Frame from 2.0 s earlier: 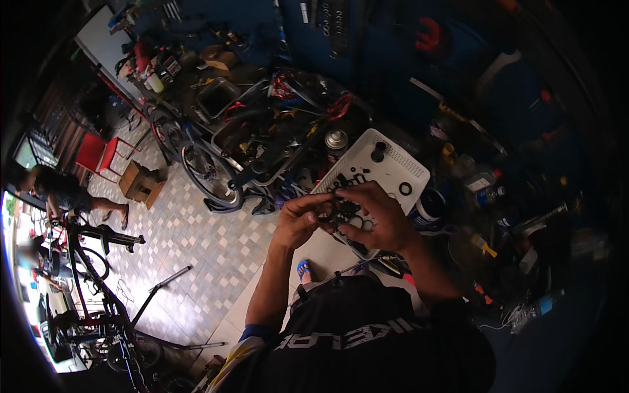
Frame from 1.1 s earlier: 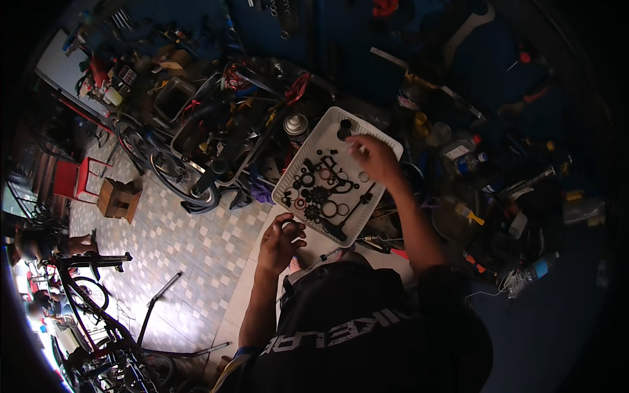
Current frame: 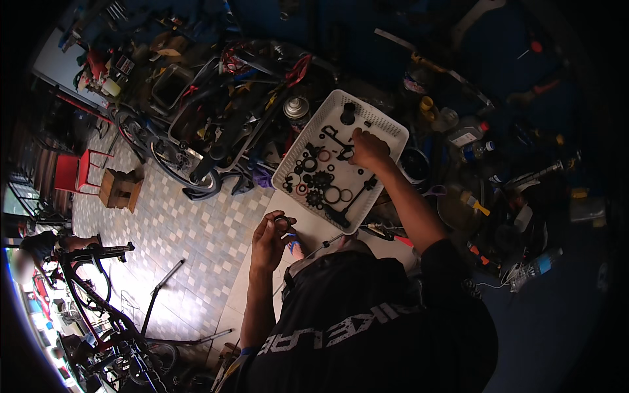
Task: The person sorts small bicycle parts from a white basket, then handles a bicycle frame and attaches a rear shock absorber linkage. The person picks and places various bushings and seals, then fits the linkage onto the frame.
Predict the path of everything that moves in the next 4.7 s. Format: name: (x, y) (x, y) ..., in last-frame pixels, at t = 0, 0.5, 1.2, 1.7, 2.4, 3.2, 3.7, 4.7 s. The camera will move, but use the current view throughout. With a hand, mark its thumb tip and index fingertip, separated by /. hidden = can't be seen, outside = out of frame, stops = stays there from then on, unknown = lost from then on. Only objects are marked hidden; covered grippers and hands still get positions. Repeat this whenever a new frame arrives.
black loop-handled key tool: (338, 142) (337, 137) (355, 131) (355, 131) (355, 131) (345, 147) (338, 157) (343, 149)
black cylindrical cap: (348, 114) (348, 114) (348, 114) (348, 114) (348, 114) (327, 125) (305, 159) (305, 159)
left hand: (269, 220)/(282, 211) (274, 217)/(287, 210) (281, 217)/(290, 209) (277, 218)/(286, 210) (281, 210)/(289, 213) (288, 211)/(301, 213) (299, 210)/(309, 209) (298, 210)/(311, 204)
right hand: (352, 163)/(358, 139) (346, 157)/(347, 137) (343, 158)/(336, 153) (321, 207)/(313, 189) (362, 162)/(352, 141) (328, 145)/(337, 124) (343, 155)/(339, 140) (392, 183)/(419, 144)

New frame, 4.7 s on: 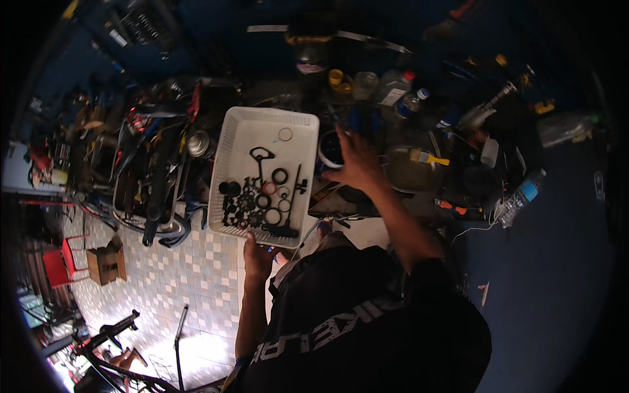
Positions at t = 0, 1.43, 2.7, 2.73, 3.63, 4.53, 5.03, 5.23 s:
dark metal ring collar: hidden hidden hidden hidden (280, 213) (290, 213) (300, 209) (289, 218)
white tub of dark grease: (333, 149) (444, 197) stops
left hand: (246, 234)/(260, 221) (276, 255)/(284, 257) (294, 236)/(297, 233) (294, 235)/(297, 232) (264, 207)/(283, 197) (283, 205)/(293, 199) (293, 202)/(302, 196) (291, 203)/(300, 198)
right hand: (327, 174)/(341, 124) (434, 190)/(454, 161) (358, 144)/(352, 138) (358, 144)/(352, 138) (346, 140)/(345, 135) (366, 135)/(368, 129) (367, 143)/(370, 138) (366, 139)/(366, 136)

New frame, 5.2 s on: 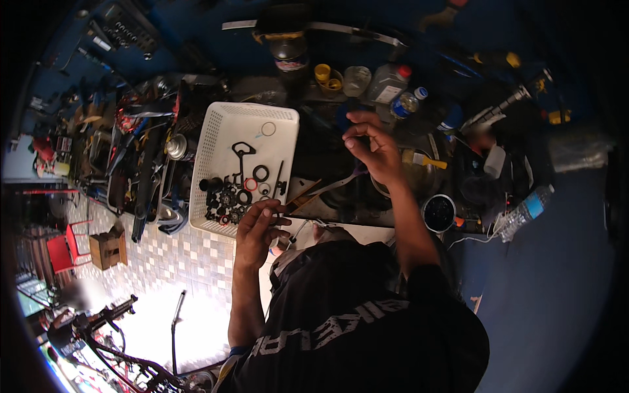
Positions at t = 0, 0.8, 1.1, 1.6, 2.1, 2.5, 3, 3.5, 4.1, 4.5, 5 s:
dark metal ring collar: (264, 223) (230, 249) (221, 256) (216, 253) (221, 260) (220, 263) (218, 264) (219, 266) (220, 265) (220, 262) (217, 249)
left hand: (265, 210)/(275, 204) (204, 253)/(213, 250) (212, 248)/(221, 245) (206, 247)/(216, 242) (210, 254)/(219, 248) (209, 257)/(218, 252) (207, 258)/(216, 252) (208, 259)/(216, 253) (208, 259)/(217, 253) (208, 255)/(217, 248) (203, 254)/(207, 231)
right hand: (346, 145)/(347, 141) (283, 143)/(272, 134) (254, 198)/(243, 194) (247, 177)/(241, 175) (256, 199)/(251, 200) (259, 198)/(254, 198) (251, 199)/(249, 198) (251, 209)/(250, 198) (255, 195)/(247, 186) (249, 197)/(240, 197) (250, 191)/(242, 190)

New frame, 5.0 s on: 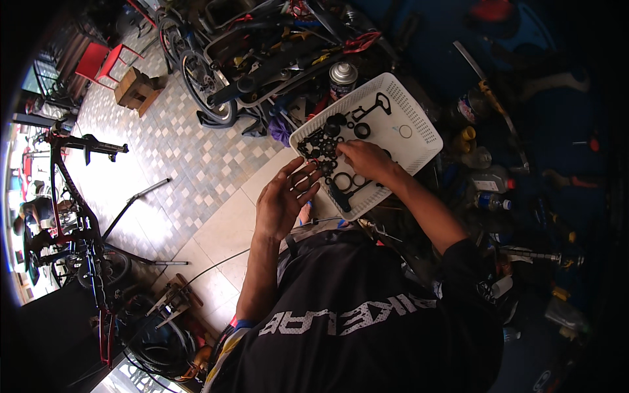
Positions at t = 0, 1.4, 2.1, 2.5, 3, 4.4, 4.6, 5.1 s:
dark metal ring collar: (300, 182) (310, 178) (311, 186) (312, 187) (311, 180) (431, 214) (428, 209) (399, 178)
left hand: (285, 176)/(303, 160) (307, 196)/(303, 161) (313, 204)/(307, 171) (314, 207)/(308, 174) (315, 199)/(307, 170) (425, 220)/(439, 203) (421, 218)/(436, 199) (394, 183)/(404, 164)
right hand: (347, 158)/(342, 153) (344, 174)/(350, 163) (323, 187)/(327, 172) (320, 184)/(323, 164) (318, 177)/(317, 170) (429, 283)/(452, 284) (429, 278)/(450, 280) (454, 254)/(474, 249)

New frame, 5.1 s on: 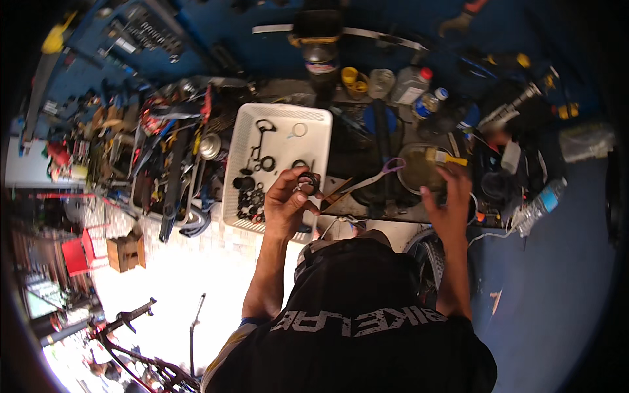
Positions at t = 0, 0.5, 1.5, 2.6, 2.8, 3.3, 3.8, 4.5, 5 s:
dark metal ring collar: (308, 184) (208, 252) (241, 231) (230, 252) (228, 253) (233, 251) (240, 251) (237, 251) (227, 251)
blue grease syringe: (346, 119) (333, 126) (245, 185) (164, 301) (166, 305) (160, 306) (126, 336) (120, 352) (204, 146)
left hand: (304, 194)/(304, 168) (207, 264)/(200, 241) (247, 243)/(229, 219) (234, 271)/(218, 240) (234, 274)/(217, 242) (243, 272)/(218, 239) (242, 272)/(226, 236) (237, 271)/(223, 238) (227, 264)/(216, 240)
right hand: (426, 189)/(439, 169) (324, 104)/(315, 90) (313, 110)/(267, 119) (207, 176)/(210, 228) (214, 175)/(217, 225) (231, 159)/(234, 211) (207, 172)/(216, 225) (210, 187)/(222, 233) (239, 99)/(229, 70)

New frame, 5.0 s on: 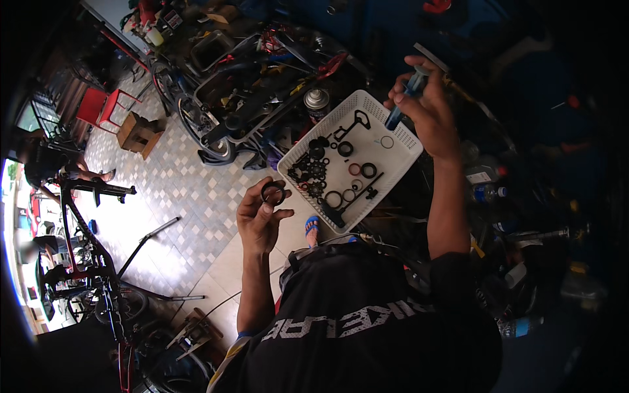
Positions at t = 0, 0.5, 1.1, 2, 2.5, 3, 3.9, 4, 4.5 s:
dark metal ring collar: (273, 194) (281, 203) (293, 197) (306, 188) (303, 188) (303, 189) (300, 191) (300, 190) (310, 173)
blue grease syringe: (406, 98) (363, 130) (372, 148) stops
red seal ring: (355, 169) (355, 169) (338, 174) (311, 182) (303, 187) (303, 188) (299, 189) (300, 189) (309, 172)
left hand: (267, 204)/(268, 178) (275, 212)/(276, 190) (284, 202)/(289, 189) (294, 196)/(300, 177) (292, 197)/(296, 177) (296, 197)/(296, 176) (293, 194)/(298, 188) (293, 194)/(298, 188) (308, 185)/(308, 175)
right hand: (402, 86)/(405, 61) (365, 139)/(361, 118) (348, 186)/(348, 184) (316, 185)/(315, 173) (317, 200)/(308, 193) (315, 196)/(308, 179) (312, 191)/(313, 185) (312, 191)/(312, 185) (321, 178)/(318, 174)

